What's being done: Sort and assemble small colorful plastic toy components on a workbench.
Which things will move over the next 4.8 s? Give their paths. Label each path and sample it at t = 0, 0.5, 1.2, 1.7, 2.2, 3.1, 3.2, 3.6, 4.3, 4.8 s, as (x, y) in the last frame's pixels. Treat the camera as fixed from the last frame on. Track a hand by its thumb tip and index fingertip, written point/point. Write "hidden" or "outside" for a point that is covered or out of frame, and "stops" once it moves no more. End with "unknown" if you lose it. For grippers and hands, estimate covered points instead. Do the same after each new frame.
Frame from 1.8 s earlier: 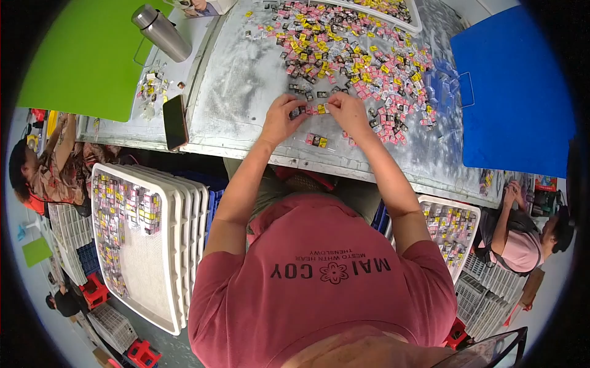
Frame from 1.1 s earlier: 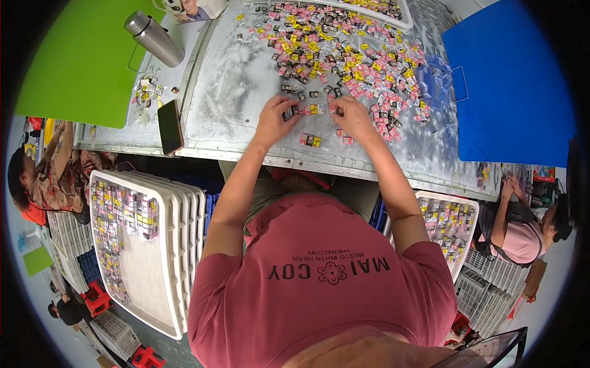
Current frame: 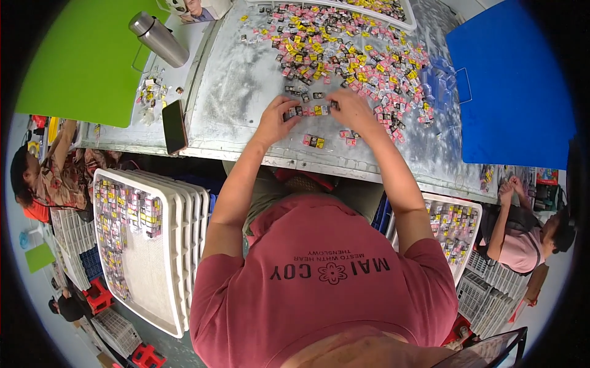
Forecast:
row of black, pink and yellow toy pieces: (307, 111) (310, 112) (309, 151) (312, 148) (313, 148) (311, 146) (309, 145) (314, 144) (302, 144) (246, 99)
clear blister pack with pink, black and yellow pieces: (313, 142) (313, 142) (313, 142) (314, 138) (315, 138) (314, 137) (314, 136) (317, 136) (301, 136) (241, 94)
small black toy piece: (333, 105) (328, 113) (326, 154) (328, 151) (327, 149) hidden hidden hidden (318, 143) (254, 92)
left hand: (298, 119)/(299, 103) (302, 117)/(301, 105) (300, 154)/(299, 143) (297, 150)/(298, 141) (294, 147)/(294, 142) (298, 162)/(302, 147) (296, 163)/(300, 147) (297, 162)/(302, 145) (296, 151)/(304, 129) (248, 109)/(245, 88)
right hand: (333, 106)/(330, 97) (324, 118)/(319, 106) (324, 159)/(324, 147) (326, 157)/(328, 148) (330, 157)/(331, 154) (322, 160)/(320, 146) (319, 159)/(317, 146) (319, 163)/(317, 148) (451, 151)/(453, 152) (452, 148)/(456, 152)

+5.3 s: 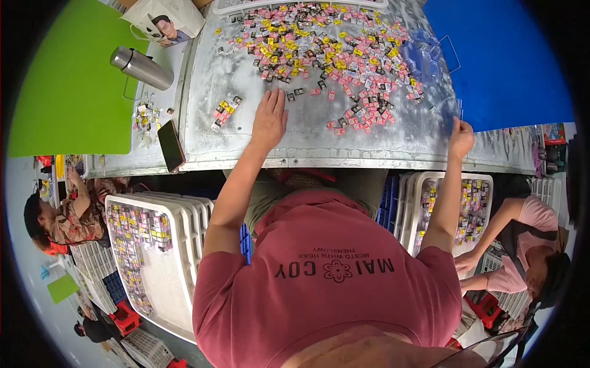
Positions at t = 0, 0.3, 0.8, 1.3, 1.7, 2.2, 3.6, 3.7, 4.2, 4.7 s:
clear blister pack for black and pink pieces: (456, 109) (350, 139) hidden hidden hidden (325, 137) stops
left hand: (286, 112)/(284, 92) (296, 126)/(283, 102) (282, 97)/(281, 87) (284, 96)/(289, 87) (288, 98)/(294, 84) (315, 141)/(321, 131) (285, 108)/(287, 98) (291, 108)/(293, 98) (304, 114)/(302, 102) (296, 108)/(292, 98)
right hand: (451, 116)/(454, 122) (351, 150)/(352, 148) (307, 99)/(314, 94) (302, 95)/(302, 88) (302, 94)/(301, 88) (327, 144)/(329, 132) (342, 108)/(341, 100) (343, 90)/(343, 81) (329, 95)/(324, 87) (320, 92)/(320, 85)

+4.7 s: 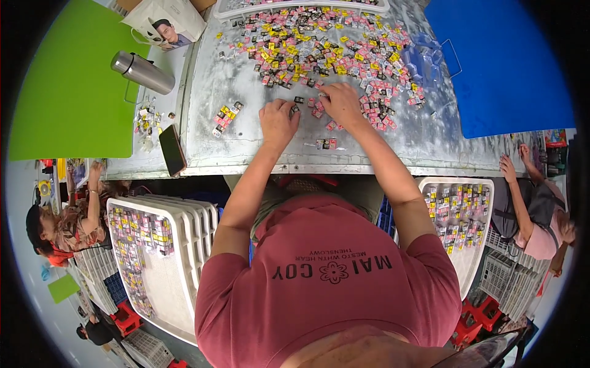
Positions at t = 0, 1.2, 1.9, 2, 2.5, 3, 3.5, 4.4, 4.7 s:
left hand: (297, 114)/(293, 103) (291, 103)/(300, 93) (291, 103)/(295, 90) (295, 108)/(301, 94) (306, 112)/(311, 100) (307, 111)/(313, 98) (293, 102)/(296, 91) (297, 112)/(301, 97) (301, 111)/(305, 96)
right hand: (321, 98)/(321, 91) (334, 103)/(329, 96) (333, 101)/(330, 91) (338, 88)/(335, 77) (344, 79)/(341, 72) (336, 98)/(338, 96) (325, 76)/(325, 70) (343, 106)/(343, 96) (339, 106)/(338, 92)

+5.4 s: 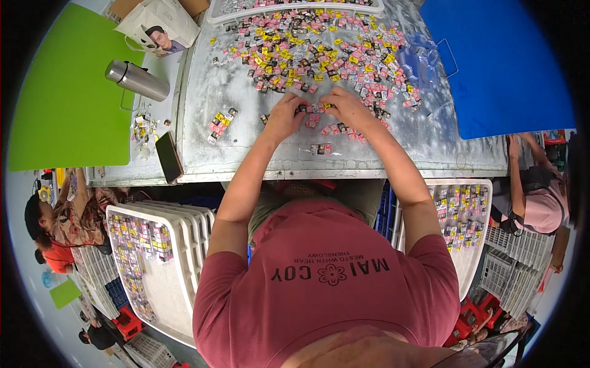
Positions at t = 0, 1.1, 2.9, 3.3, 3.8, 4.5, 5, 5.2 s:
clear blister pack for black and pink pieces: (321, 149) (321, 149) (333, 147) (326, 151) (255, 120) (211, 116) stops
row of black, pink and yellow toy pieces: (315, 109) (321, 155) (333, 154) (329, 159) (259, 123) (214, 118) stops
bunch of black toy pieces: (265, 119) (265, 119) (265, 119) (265, 119) (265, 119) (265, 119) (274, 120) (285, 117)
empty clear blister pack: hidden hidden hidden (436, 113) (442, 117) (323, 160) hidden hidden
left hand: (304, 114)/(306, 103) (308, 156)/(310, 147) (321, 165)/(327, 145) (319, 167)/(326, 147) (258, 131)/(250, 114) (228, 122)/(218, 108) (279, 122)/(275, 111) (289, 120)/(285, 109)
right hand: (328, 113)/(323, 101) (333, 161)/(334, 150) (342, 172)/(342, 156) (431, 115)/(438, 111) (445, 122)/(447, 125) (321, 169)/(321, 162) (333, 98)/(330, 92) (333, 96)/(329, 89)

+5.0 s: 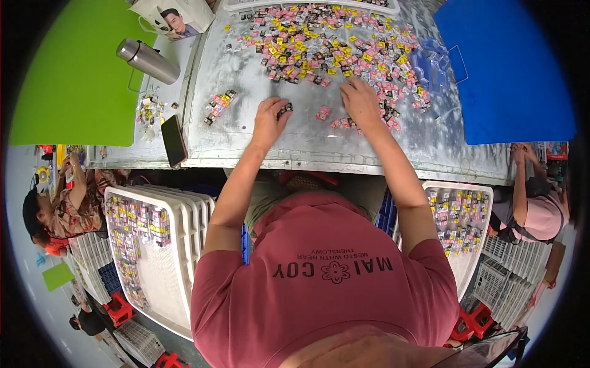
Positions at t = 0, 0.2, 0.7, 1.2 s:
bunch of black toy pieces: (284, 109) (295, 108) (301, 104) (305, 99)
left hand: (288, 113)/(285, 102) (298, 112)/(296, 100) (304, 109)/(302, 97) (309, 105)/(307, 94)
right hand: (344, 94)/(341, 88) (343, 92)/(340, 85) (336, 92)/(335, 83) (326, 91)/(329, 80)

